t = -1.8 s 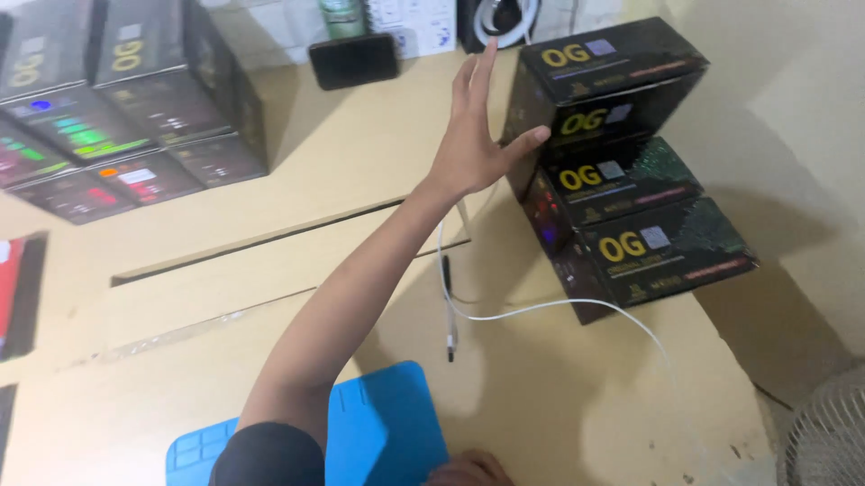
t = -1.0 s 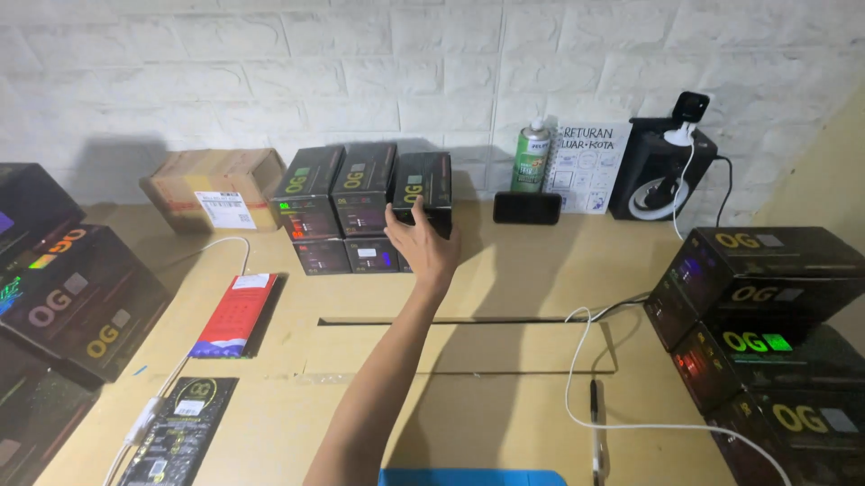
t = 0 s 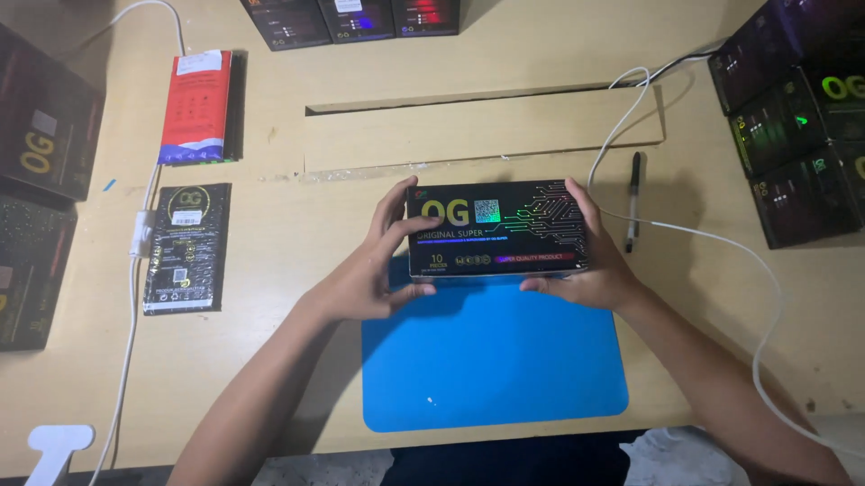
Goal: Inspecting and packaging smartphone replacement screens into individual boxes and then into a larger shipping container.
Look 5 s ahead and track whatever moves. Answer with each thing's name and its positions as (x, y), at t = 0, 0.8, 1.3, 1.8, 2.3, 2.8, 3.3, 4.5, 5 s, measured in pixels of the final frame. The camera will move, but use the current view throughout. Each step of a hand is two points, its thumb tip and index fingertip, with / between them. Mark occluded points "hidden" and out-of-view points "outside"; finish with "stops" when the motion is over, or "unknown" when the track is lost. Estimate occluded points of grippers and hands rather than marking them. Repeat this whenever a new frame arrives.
black OG cardboard box: (496, 229) (475, 225) (474, 222) (478, 226) (482, 221) (486, 214) (488, 215) (499, 206) (512, 233)
left hand: (435, 295)/(442, 227) (497, 308)/(507, 284) (498, 307)/(508, 275) (493, 309)/(508, 280) (497, 313)/(508, 281) (489, 322)/(506, 292) (505, 320)/(506, 285) (499, 312)/(502, 278) (468, 294)/(466, 232)
right hand: (529, 285)/(574, 184) (475, 246)/(468, 195) (468, 221)/(460, 187) (470, 221)/(466, 191) (471, 215)/(466, 187) (474, 213)/(472, 185) (471, 233)/(456, 178) (540, 162)/(536, 86) (524, 214)/(523, 163)

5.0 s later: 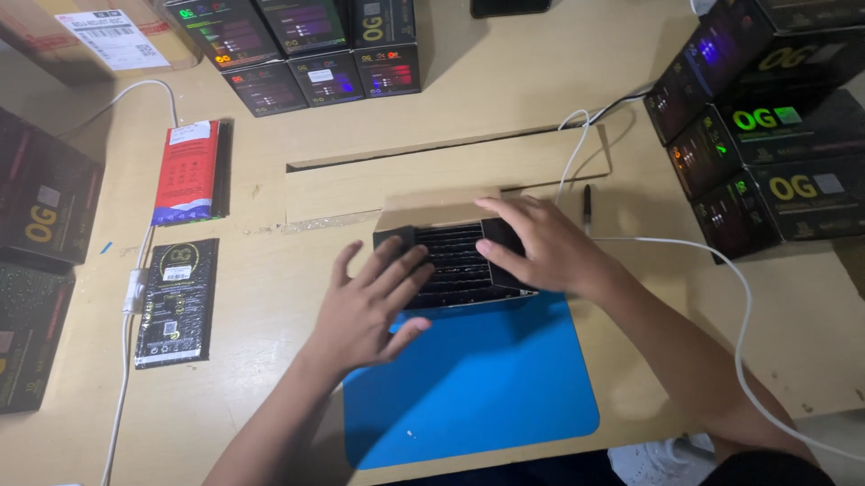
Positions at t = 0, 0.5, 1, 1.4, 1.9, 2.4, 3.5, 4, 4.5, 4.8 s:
black OG cardboard box: (456, 263) (456, 255) (455, 249) (452, 247) (438, 253) (428, 247) (442, 257) (443, 265) (442, 258) (437, 266)
left hand: (432, 321)/(429, 264) (380, 266)/(373, 277) (374, 266)/(372, 284) (371, 267)/(375, 282) (365, 267)/(364, 282) (368, 266)/(362, 281) (372, 265)/(375, 281) (366, 269)/(368, 286) (370, 265)/(371, 282) (361, 266)/(368, 282)
right hand: (478, 245)/(477, 201) (522, 227)/(502, 174) (539, 243)/(515, 215) (514, 256)/(507, 222) (499, 283)/(482, 234) (444, 294)/(414, 210) (463, 311)/(427, 214) (458, 312)/(437, 221) (464, 326)/(432, 214) (450, 313)/(430, 223)

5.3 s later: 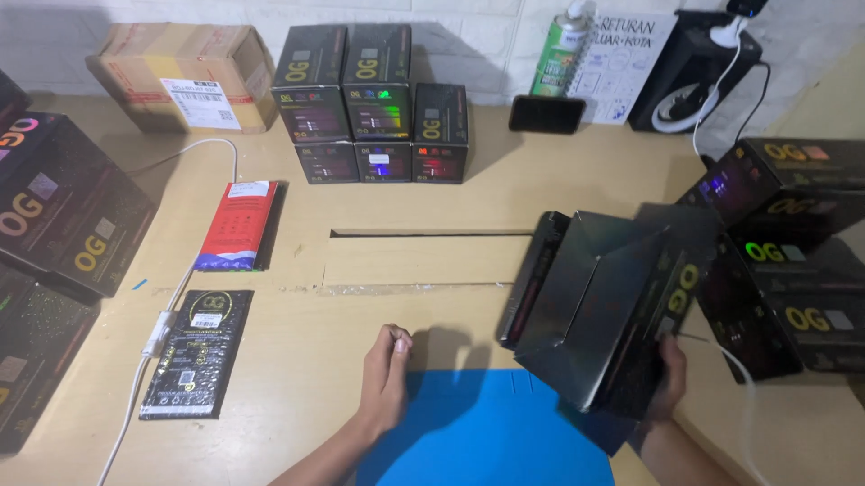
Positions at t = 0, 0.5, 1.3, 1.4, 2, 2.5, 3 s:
black OG cardboard box: (611, 313) (562, 363) (597, 332) (600, 330) (592, 325) (562, 320) (525, 283)
stack of black packaged screens: hidden hidden hidden hidden (630, 365) (598, 361) (586, 350)
left hand: (400, 341)/(414, 354) (582, 432)/(526, 327) (617, 342)/(554, 277) (615, 338)/(554, 272) (608, 326)/(543, 263) (575, 325)/(522, 272) (490, 287)/(472, 251)
right hand: (661, 339)/(622, 303) (610, 368)/(558, 348) (640, 351)/(576, 322) (636, 351)/(583, 323) (646, 353)/(580, 322) (596, 352)/(552, 330) (605, 351)/(566, 333)

